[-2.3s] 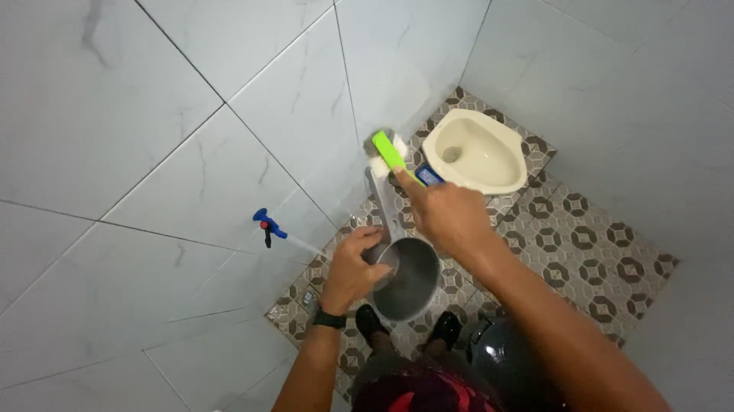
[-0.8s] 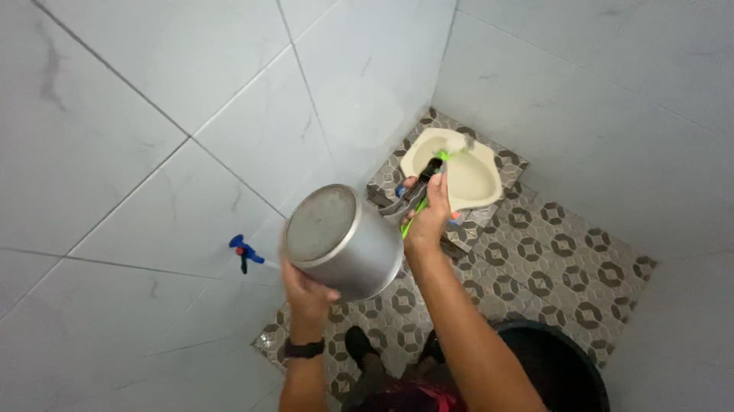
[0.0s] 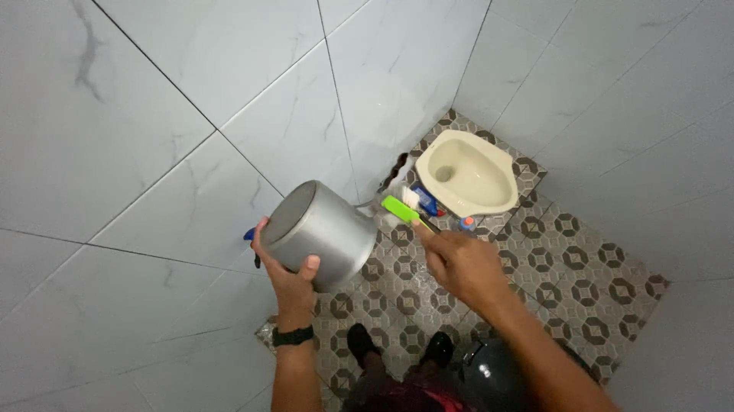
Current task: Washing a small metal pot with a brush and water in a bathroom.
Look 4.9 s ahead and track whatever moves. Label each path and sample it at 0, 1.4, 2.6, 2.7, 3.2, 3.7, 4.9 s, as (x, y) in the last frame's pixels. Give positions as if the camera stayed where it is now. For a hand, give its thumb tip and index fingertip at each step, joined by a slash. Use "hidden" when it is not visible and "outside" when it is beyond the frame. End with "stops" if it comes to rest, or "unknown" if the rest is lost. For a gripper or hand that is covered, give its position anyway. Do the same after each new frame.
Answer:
gray pot with long handle: (321, 235) (339, 228) (313, 208) (305, 219) (323, 217) (324, 216) (317, 179)
green scrub brush: (416, 220) (467, 196) (386, 222) (406, 229) (397, 232) (393, 238) (416, 268)
left hand: (315, 255)/(265, 221) (328, 237)/(339, 217) (322, 222)/(331, 218) (312, 232)/(300, 214) (327, 229)/(317, 210) (330, 229)/(319, 210) (315, 235)/(352, 237)
right hand: (432, 248)/(415, 222) (451, 207)/(469, 178) (400, 262)/(389, 226) (415, 257)/(403, 223) (416, 260)/(409, 239) (403, 263)/(398, 246) (419, 285)/(413, 258)

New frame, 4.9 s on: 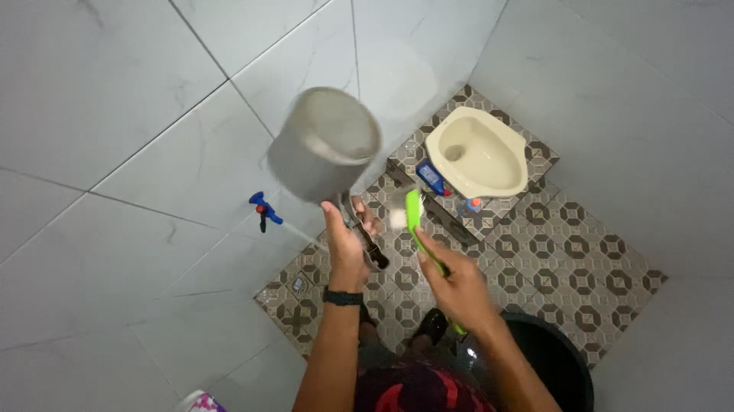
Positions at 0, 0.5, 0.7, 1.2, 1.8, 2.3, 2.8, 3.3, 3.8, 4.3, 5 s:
gray pot with long handle: (325, 147) (329, 153) (319, 152) (308, 151) (305, 162) (317, 163) (326, 165) (321, 168) (344, 171) (392, 217) (370, 238)
green scrub brush: (421, 244) (401, 254) (392, 252) (393, 228) (386, 258) (391, 264) (391, 257) (379, 248) (427, 203) (403, 203) (444, 213)
left hand: (320, 204)/(358, 209) (325, 217)/(347, 187) (317, 217)/(329, 189) (313, 208)/(335, 181) (304, 222)/(324, 192) (309, 217)/(340, 195) (321, 216)/(364, 198) (317, 217)/(357, 196) (327, 216)/(360, 223) (367, 235)/(390, 240) (314, 229)/(349, 219)
right hand: (423, 261)/(418, 234) (409, 288)/(406, 244) (404, 288)/(401, 242) (412, 268)/(403, 220) (403, 286)/(393, 248) (403, 295)/(395, 259) (402, 287)/(395, 251) (398, 277)/(389, 235) (429, 228)/(433, 193) (409, 225)/(407, 197) (430, 234)/(444, 198)

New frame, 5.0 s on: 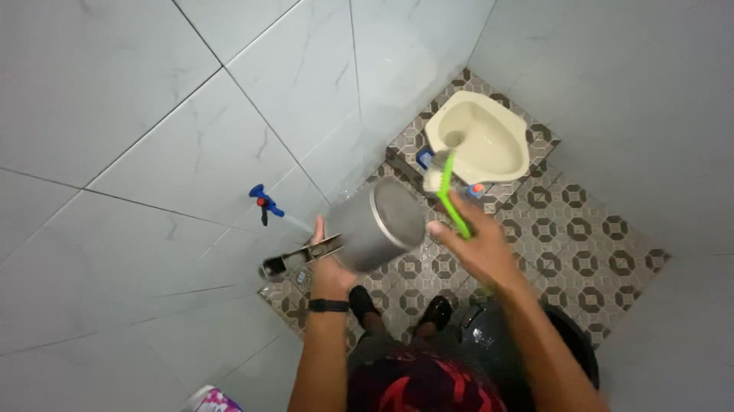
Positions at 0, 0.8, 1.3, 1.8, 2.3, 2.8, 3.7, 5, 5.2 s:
gray pot with long handle: (373, 227) (367, 269) (370, 258) (384, 265) (393, 268) (383, 269) (414, 287) (385, 304) (378, 321)
green scrub brush: (450, 206) (394, 248) (387, 232) (396, 232) (415, 243) (430, 239) (412, 214) (425, 227) (423, 222)
left hand: (316, 217)/(351, 207) (342, 249)/(339, 259) (347, 250)/(349, 252) (360, 252)/(364, 262) (370, 251)/(370, 256) (370, 246)/(365, 246) (401, 250)/(405, 241) (400, 266)/(398, 276) (394, 279)/(383, 287)
right hand: (434, 227)/(450, 190) (384, 246)/(395, 239) (370, 237)/(386, 224) (381, 238)/(396, 224) (405, 243)/(413, 240) (431, 241)/(431, 233) (426, 222)/(409, 210) (438, 233)/(425, 226) (441, 232)/(424, 220)

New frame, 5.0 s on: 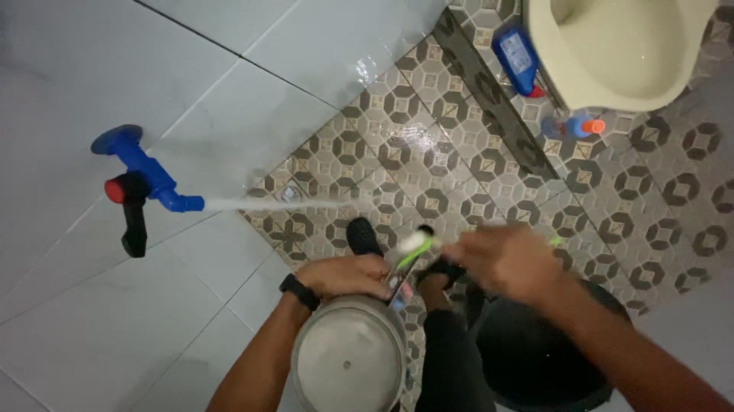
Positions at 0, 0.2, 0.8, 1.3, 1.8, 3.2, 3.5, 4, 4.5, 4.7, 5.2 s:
gray pot with long handle: (350, 355) (338, 353) (335, 357) (331, 358) (338, 357) (395, 357) (402, 358) (429, 341) (422, 342) (410, 341) (394, 339)
green scrub brush: (444, 245) (443, 238) (435, 244) (419, 259) (431, 246) (440, 228) (443, 219) (461, 166) (434, 206) (425, 225) (416, 225)
left hand: (386, 293)/(381, 295) (375, 290)/(357, 289) (376, 300)/(364, 298) (373, 303)/(350, 299) (369, 292)/(364, 288) (406, 282)/(411, 296) (409, 284)/(412, 295) (423, 268)/(431, 278) (416, 268)/(422, 276) (404, 269)/(411, 278) (406, 269)/(409, 274)
right hand: (463, 260)/(444, 247) (470, 262)/(446, 239) (465, 262)/(457, 247) (457, 280)/(428, 261) (462, 260)/(437, 244) (460, 253)/(427, 220) (466, 251)/(432, 214) (472, 197)/(457, 163) (451, 236)/(419, 200) (441, 251)/(412, 222) (439, 245)/(408, 221)

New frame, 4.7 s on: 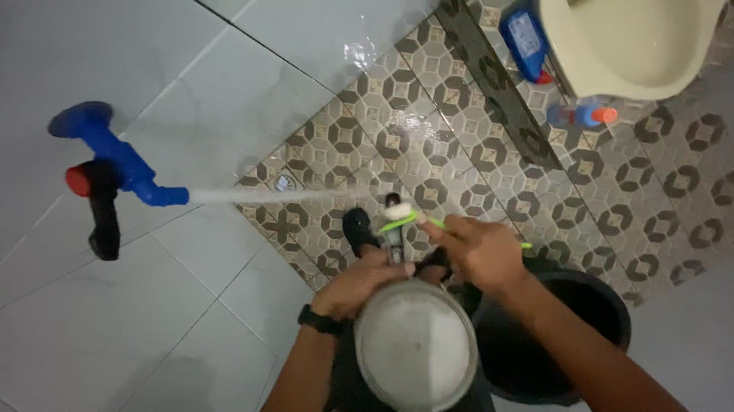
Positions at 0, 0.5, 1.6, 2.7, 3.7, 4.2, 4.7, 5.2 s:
gray pot with long handle: (415, 341) (398, 339) (421, 332) (380, 234) (367, 205) (328, 167) (354, 172) (344, 199)
green scrub brush: (432, 222) (422, 221) (408, 205) (413, 210) (441, 205) (437, 202) (414, 234) (407, 242)
left hand: (410, 267)/(416, 276) (412, 267)/(414, 272) (405, 266)/(404, 269) (358, 203)/(358, 206) (354, 197)/(343, 216) (354, 200)/(349, 194) (336, 197)/(324, 189) (324, 218)/(308, 203)
right hand: (448, 249)/(419, 218) (445, 242)/(414, 217) (431, 240)/(410, 198) (387, 218)/(413, 197) (423, 204)/(446, 195) (407, 188)/(429, 189) (397, 238)/(392, 235) (395, 254)/(389, 254)

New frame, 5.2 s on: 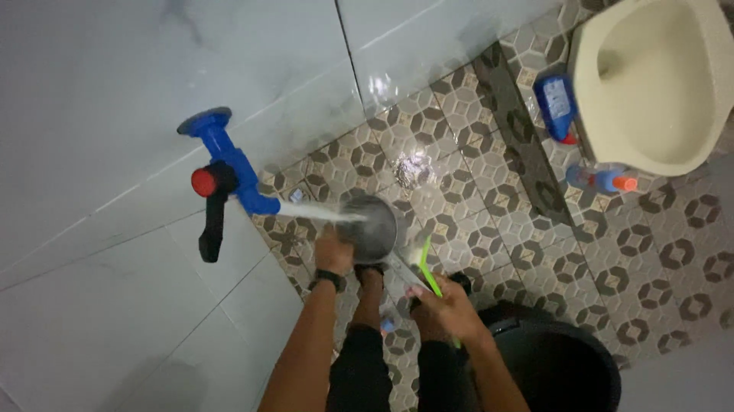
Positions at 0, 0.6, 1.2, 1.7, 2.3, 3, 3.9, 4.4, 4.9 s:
gray pot with long handle: (370, 228) (378, 222) (382, 257) (401, 269) (446, 262) (456, 276) (413, 283) (427, 330) (443, 305)
green scrub brush: (431, 279) (393, 289) (410, 247) (446, 269) (510, 267) (593, 394) outside outside outside
left hand: (345, 243)/(330, 226) (356, 234)/(362, 237) (343, 240)/(355, 255) (372, 244)/(368, 255) (402, 232)/(400, 242) (384, 232)/(392, 218) (310, 226)/(346, 221) (346, 255)/(326, 296) (349, 223)/(338, 277)
right hand: (419, 290)/(411, 289) (399, 306)/(402, 279) (417, 269)/(410, 246) (437, 301)/(445, 268) (508, 303)/(513, 306) outside/(597, 385) outside outside outside

